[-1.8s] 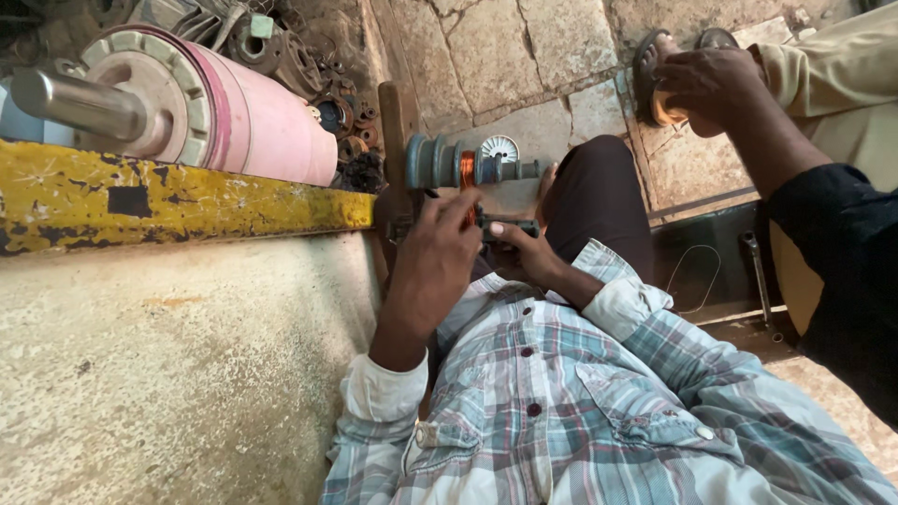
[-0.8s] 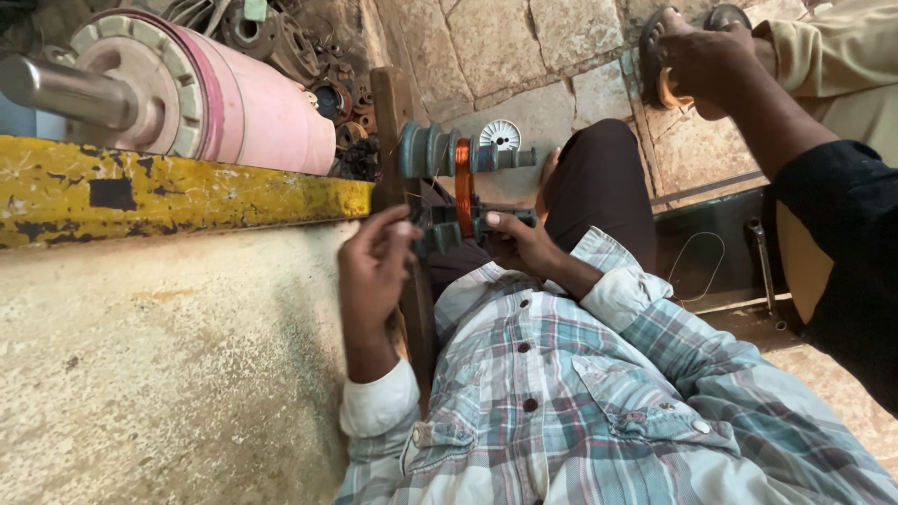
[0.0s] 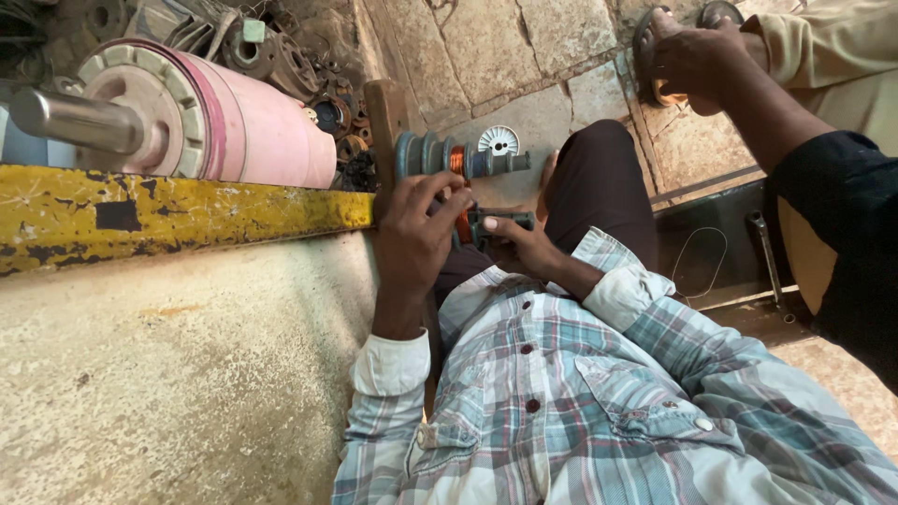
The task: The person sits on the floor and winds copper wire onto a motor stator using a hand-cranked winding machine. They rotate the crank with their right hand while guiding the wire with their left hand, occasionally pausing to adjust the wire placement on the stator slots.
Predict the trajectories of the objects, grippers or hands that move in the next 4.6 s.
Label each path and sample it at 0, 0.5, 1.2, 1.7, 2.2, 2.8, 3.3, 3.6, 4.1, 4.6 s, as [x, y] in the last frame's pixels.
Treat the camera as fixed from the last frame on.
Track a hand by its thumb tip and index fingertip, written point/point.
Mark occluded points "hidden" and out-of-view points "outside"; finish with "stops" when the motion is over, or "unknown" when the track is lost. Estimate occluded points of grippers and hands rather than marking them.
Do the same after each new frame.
wooden coil winding jig with stepped cones: [424, 166] [421, 176] [420, 176] [409, 171] [413, 178] [411, 181] [409, 179] [408, 177] [406, 180] [415, 181]
copper wire coil: [459, 182] [455, 185] [457, 196] [456, 196] [450, 191] [448, 190] [447, 196] [448, 198] [446, 208] [449, 206]
left hand: [462, 201]/[466, 187] [457, 224]/[472, 196] [454, 201]/[464, 168] [441, 174]/[440, 154] [466, 209]/[442, 195] [470, 202]/[442, 187] [467, 204]/[443, 179] [463, 210]/[442, 177] [433, 214]/[432, 171] [428, 221]/[419, 194]
right hand: [491, 220]/[484, 238] [488, 224]/[490, 244] [486, 224]/[484, 243] [485, 223]/[480, 240] [483, 229]/[485, 246] stops

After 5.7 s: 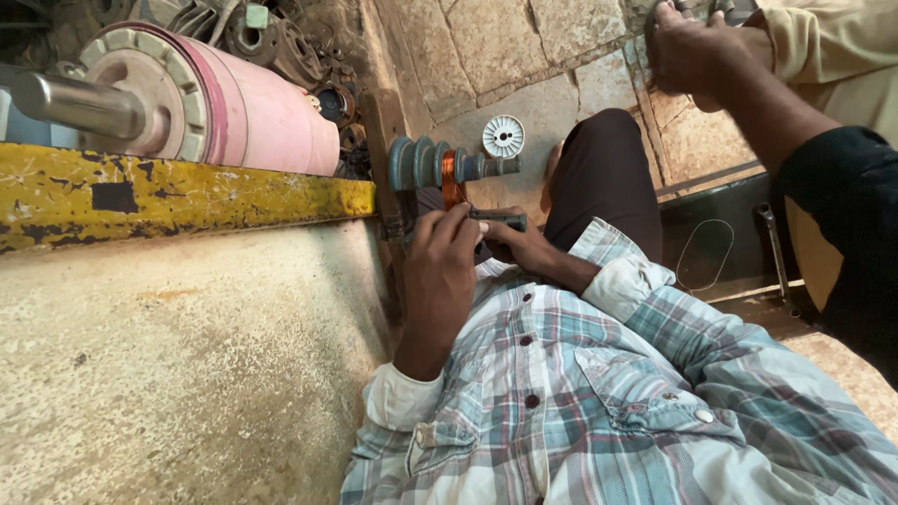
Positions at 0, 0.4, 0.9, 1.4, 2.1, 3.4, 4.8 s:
left hand: [473, 236]/[472, 227] [477, 226]/[468, 215] [482, 233]/[476, 204] [448, 201]/[432, 194] [439, 186]/[444, 154] [420, 198]/[400, 167] [421, 221]/[413, 204]

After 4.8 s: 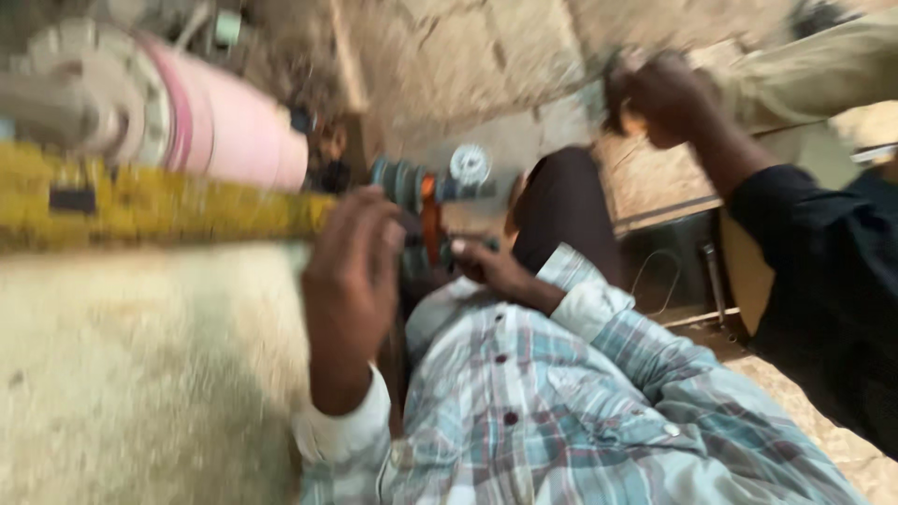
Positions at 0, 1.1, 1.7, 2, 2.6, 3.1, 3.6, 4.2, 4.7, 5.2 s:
copper wire coil: [431, 219] [428, 206] [428, 217] [421, 206] stops
left hand: [399, 241]/[392, 223] [446, 226]/[425, 226] [391, 243]/[391, 253] [450, 238]/[447, 253] [405, 249]/[393, 230] [429, 226]/[419, 220] [436, 216]/[425, 217] [449, 240]/[442, 253] [516, 279]/[509, 278] [426, 222]/[417, 213]

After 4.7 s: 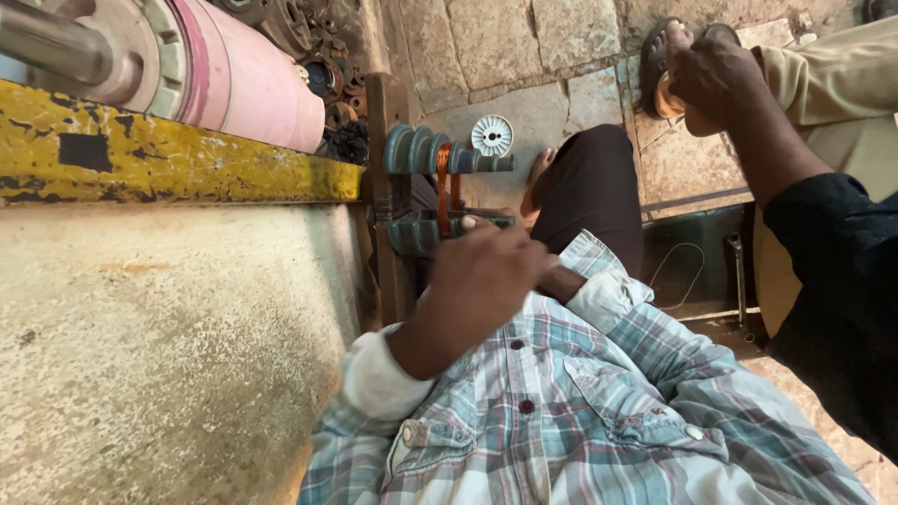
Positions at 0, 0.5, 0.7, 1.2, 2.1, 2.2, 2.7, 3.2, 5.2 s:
wooden coil winding jig with stepped cones: [413, 171] [416, 167] [413, 167] [415, 165] [418, 162] [416, 168] [417, 166] [414, 173] [435, 149]
copper wire coil: [443, 188] [446, 183] [444, 177] [444, 189] [446, 188] [446, 190] [447, 178] [445, 187] [526, 154]
left hand: [541, 263]/[533, 261] [449, 196]/[439, 185] [457, 193]/[442, 191] [433, 191]/[421, 185] [435, 186]/[428, 197] [424, 183]/[418, 186] [457, 195]/[441, 187] [452, 228]/[432, 201] [426, 273]/[388, 187]

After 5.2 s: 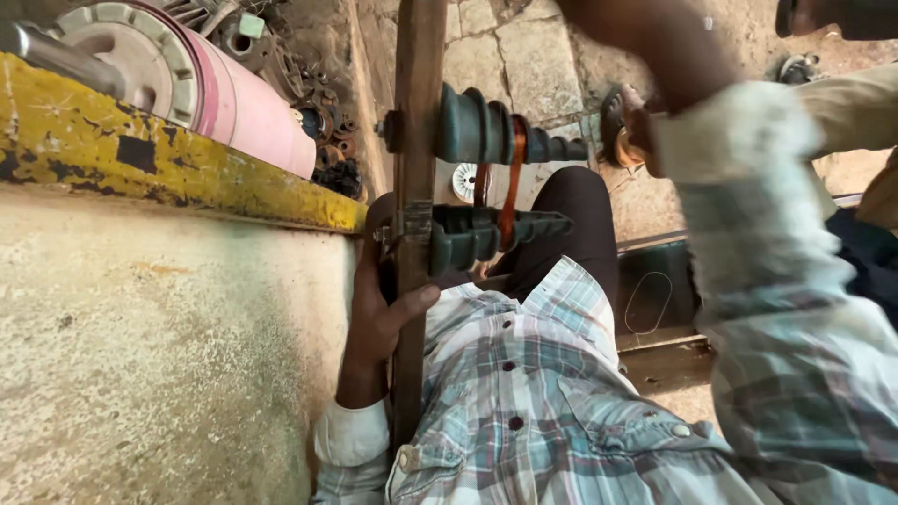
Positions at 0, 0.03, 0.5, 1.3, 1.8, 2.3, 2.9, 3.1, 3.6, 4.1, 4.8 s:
wooden coil winding jig with stepped cones: [438, 175] [438, 176] [426, 167] [394, 154] [401, 148] [401, 147] [402, 159] [448, 182] [455, 173] [441, 173] [441, 162]
copper wire coil: [515, 184] [517, 183] [501, 169] [468, 148] [474, 148] [482, 148] [471, 155] [521, 187] [530, 179] [516, 175] [522, 166]
small dark wire guide sleeve: [487, 8] [487, 8] [498, 12] [463, 322] [450, 306] [454, 329] [511, 322] outside outside hidden hidden
left hand: [428, 288]/[392, 209] [427, 291]/[392, 211] [426, 270]/[385, 202] [406, 264]/[369, 199] [411, 263]/[374, 199] [412, 267]/[374, 198] [414, 265]/[377, 202] [434, 288]/[396, 210] [439, 280]/[402, 204] [431, 282]/[398, 206] [428, 274]/[396, 196]

